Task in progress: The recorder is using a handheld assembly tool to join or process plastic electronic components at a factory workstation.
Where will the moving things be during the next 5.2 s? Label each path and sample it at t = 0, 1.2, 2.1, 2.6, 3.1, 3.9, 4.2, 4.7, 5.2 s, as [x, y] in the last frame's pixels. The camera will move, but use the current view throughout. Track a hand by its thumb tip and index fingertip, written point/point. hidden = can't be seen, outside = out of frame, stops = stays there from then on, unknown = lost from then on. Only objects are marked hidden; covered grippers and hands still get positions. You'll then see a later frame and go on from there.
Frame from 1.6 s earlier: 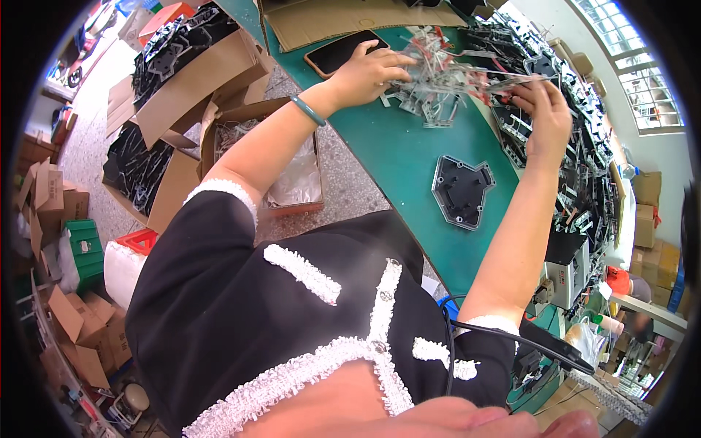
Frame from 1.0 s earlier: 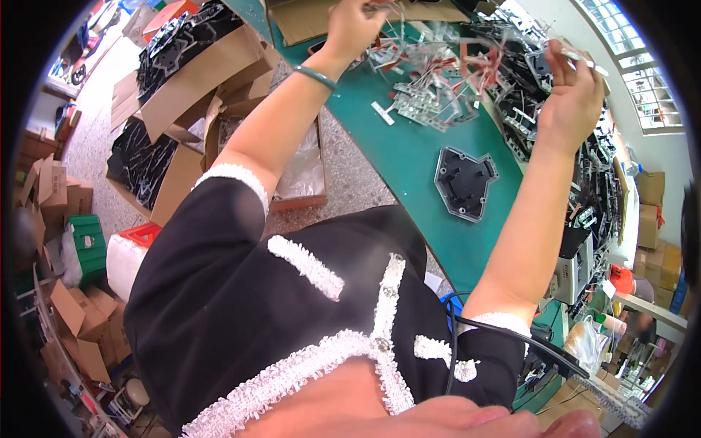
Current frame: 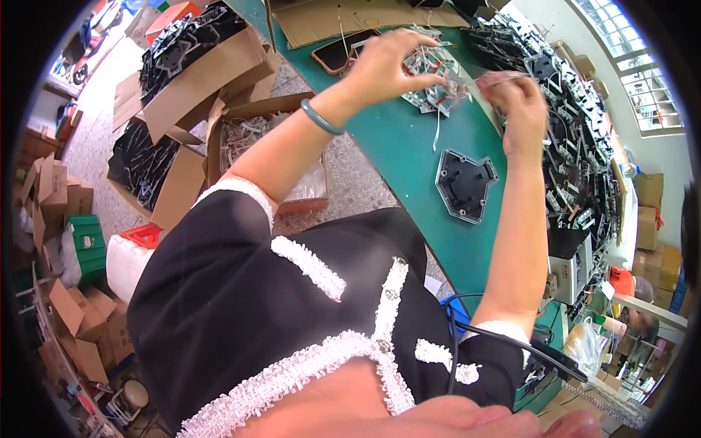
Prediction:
black angular plastic housing: [466, 185] [466, 185] [466, 185] [466, 185] [466, 216] [467, 221] stops
wired white LED strip set: [495, 83] [540, 190] [492, 200] [494, 172] [522, 180] [472, 226] stops
tangled bunch of LED strips: [434, 77] [432, 128] stops
left hand: [435, 83]/[433, 44] [394, 53]/[411, 36] [505, 191]/[506, 198] [520, 150]/[519, 162] [440, 233]/[463, 206] [437, 249]/[462, 220] [434, 249]/[460, 220] [435, 249]/[459, 219] [441, 251]/[457, 250]
right hand: [518, 78]/[508, 71] [563, 190]/[560, 184] [481, 240]/[506, 219] [486, 199]/[499, 188] [516, 201]/[524, 195] [459, 258]/[463, 252] [456, 258]/[460, 253] [455, 256]/[457, 251] [461, 263]/[467, 255]

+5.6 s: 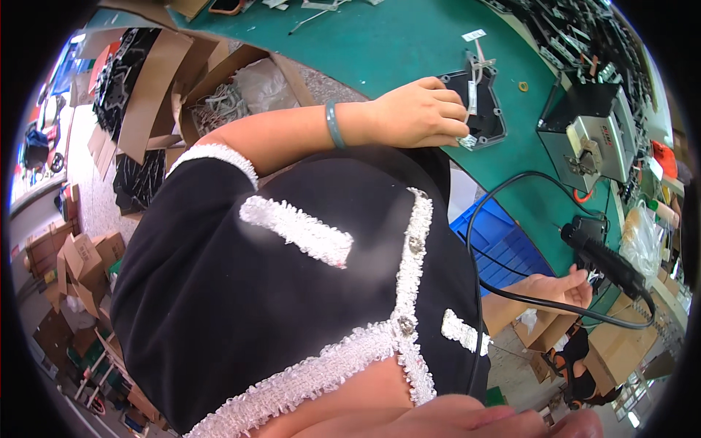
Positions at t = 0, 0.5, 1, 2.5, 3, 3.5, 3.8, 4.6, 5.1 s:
black angular plastic housing: [473, 106] [500, 110] [490, 107] [502, 108] [490, 104] [486, 101] [485, 96] [480, 102] [490, 124]
black electric screwdriver: [605, 258] [650, 225] [611, 188] [647, 210] [591, 179] [568, 151] [560, 145] [591, 287] [591, 287]
wired white LED strip set: [472, 101] [483, 101] [484, 99] [487, 101] [488, 102] [492, 101] [491, 100] [480, 105] [490, 101]
left hand: [453, 144]/[461, 135] [462, 144]/[469, 136] [464, 142]/[473, 134] [465, 148]/[488, 138] [462, 134]/[483, 118] [464, 139]/[483, 120] [464, 140]/[484, 121] [485, 114]/[467, 94] [481, 113]/[473, 101]
right hand: [583, 269]/[590, 278] [662, 237]/[666, 212] [637, 248]/[631, 157] [663, 262]/[662, 198] [619, 250]/[617, 145] [603, 216]/[583, 114] [590, 210]/[567, 107] [567, 202]/[566, 213] [496, 104]/[501, 98]

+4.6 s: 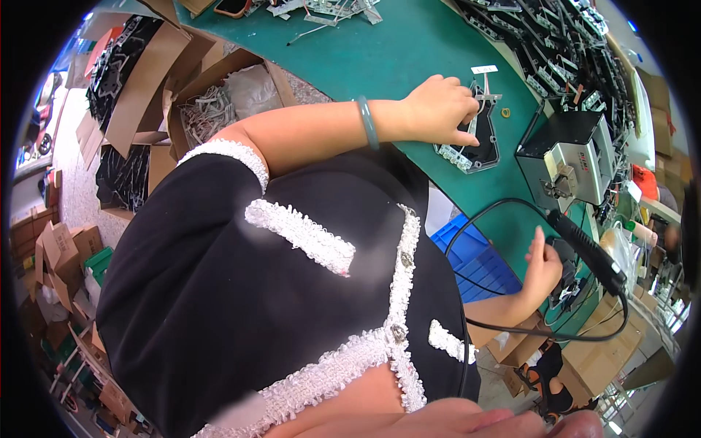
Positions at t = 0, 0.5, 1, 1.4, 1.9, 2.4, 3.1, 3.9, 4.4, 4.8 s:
black angular plastic housing: [473, 134] [480, 154] [478, 158] [478, 158] [478, 158] [478, 158] [478, 158] [476, 138] stops
black electric screwdriver: [587, 250] [587, 250] [587, 250] [587, 250] [587, 250] [587, 250] [587, 250] [587, 250] [562, 306] [577, 270]
wired white LED strip set: [469, 131] [479, 129] [478, 148] [481, 150] [494, 134] [473, 127] [494, 124] [470, 143] [471, 154] [469, 154]
left hand: [472, 141]/[458, 120] [469, 139]/[463, 127] [477, 139]/[483, 119] [473, 148]/[480, 130] [475, 155]/[479, 156] [468, 126]/[481, 112] [479, 123]/[496, 117] [455, 151]/[471, 141] [457, 155]/[460, 149] [453, 156]/[460, 151]
right hand: [544, 227]/[542, 236] [484, 132]/[489, 126] [500, 144]/[501, 145] [484, 164]/[488, 154] [498, 138]/[499, 132] [510, 127]/[520, 121] [502, 127]/[508, 115] [469, 156]/[476, 146] [555, 297]/[555, 301] [584, 263]/[602, 267]

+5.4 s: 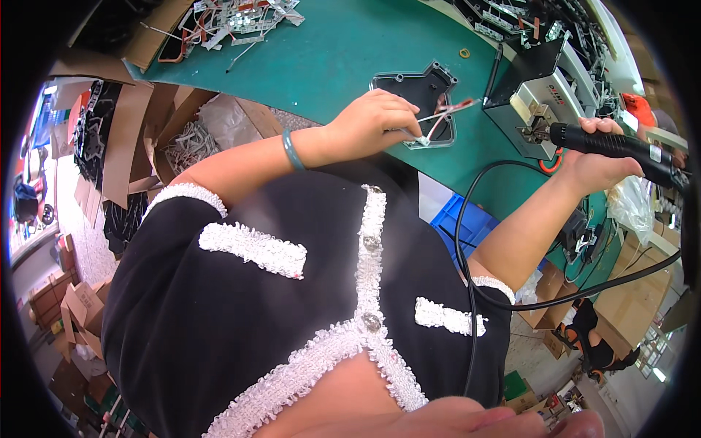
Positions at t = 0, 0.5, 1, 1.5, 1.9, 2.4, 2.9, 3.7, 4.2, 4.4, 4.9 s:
black angular plastic housing: [422, 105] [433, 92] [433, 92] [433, 92] [433, 92] [433, 92] [439, 95] stops
black electric screwdriver: [616, 151] [612, 139] [608, 133] [567, 132] [553, 118] [540, 104] [606, 169] [547, 106] stops
wired white LED strip set: [426, 134] [444, 114] [440, 110] [442, 112] [443, 111] [441, 112] [435, 109] [446, 112] stops
left hand: [408, 136]/[415, 132] [438, 117]/[441, 108] [430, 113]/[434, 105] [433, 114]/[436, 105] [433, 114]/[436, 106] [432, 115]/[434, 107] [418, 111]/[430, 95] [429, 115]/[430, 102] stops
right hand: [642, 181]/[622, 118] [638, 168]/[601, 111] [634, 154]/[598, 108] [610, 186]/[589, 93] [596, 159]/[568, 74] [575, 139]/[540, 58] [631, 220]/[624, 138] [594, 170]/[561, 63] [588, 148]/[550, 54] [594, 159]/[559, 61] [592, 155]/[555, 57]

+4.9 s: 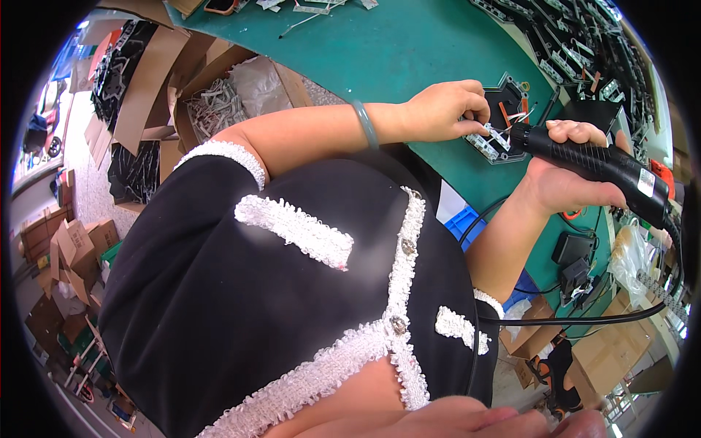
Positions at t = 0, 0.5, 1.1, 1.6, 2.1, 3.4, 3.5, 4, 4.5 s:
black angular plastic housing: [498, 119] [498, 120] [498, 117] [527, 39] outside hidden hidden hidden hidden
black angular plastic housing: hidden hidden hidden hidden hidden hidden [483, 52] [470, 121] [470, 121]
black electric screwdriver: [594, 164] [587, 151] [585, 128] [594, 269] [576, 252] [582, 292] stops
wired white LED strip set: [498, 136] [496, 137] [495, 139] [523, 43] outside hidden hidden hidden hidden
tangled bunch of LED strips: [313, 4] [313, 4] [313, 4] [313, 4] [313, 4] [313, 4] [313, 4] [313, 4] outside
left hand: [482, 135]/[478, 123] [482, 136]/[478, 124] [481, 135]/[478, 124] [497, 17]/[496, 9] outside outside [431, 35]/[436, 27] outside unknown
right hand: [621, 230]/[616, 129] [617, 203]/[602, 110] [604, 174]/[577, 86] [597, 292]/[613, 236] [593, 263]/[603, 232] [533, 230]/[535, 240] [532, 237]/[532, 247] [493, 235]/[499, 231] [490, 206]/[492, 200]

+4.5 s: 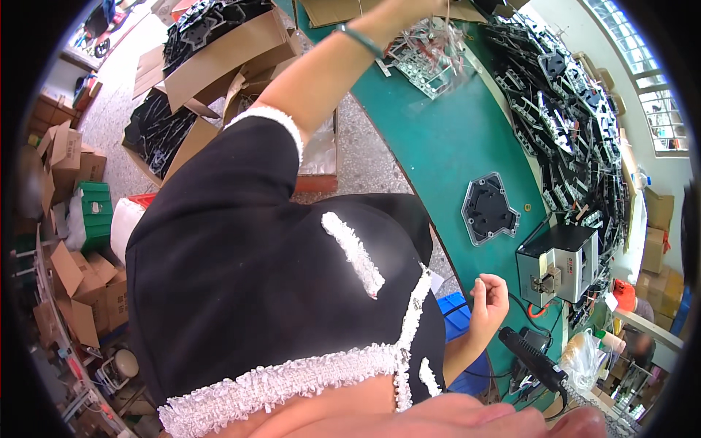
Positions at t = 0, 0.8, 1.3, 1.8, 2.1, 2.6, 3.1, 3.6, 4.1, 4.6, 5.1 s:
wired white LED strip set: [447, 44] hidden hidden [526, 86] [510, 130] [500, 183] [517, 216] [528, 217] [498, 209] [477, 222] [469, 225]
tangled bunch of LED strips: [427, 57] [430, 50] [433, 60] [436, 73] [436, 73] [436, 73] [436, 73] [436, 73] [436, 73] hidden hidden
right hand: [479, 281]/[482, 278] [474, 272]/[474, 272] [473, 264]/[473, 266] [472, 263]/[472, 264] [484, 232]/[494, 227] [485, 194]/[509, 188] [553, 212]/[555, 212] [527, 234]/[527, 228] [497, 232]/[506, 227] [481, 244]/[489, 235] [475, 243]/[478, 236]

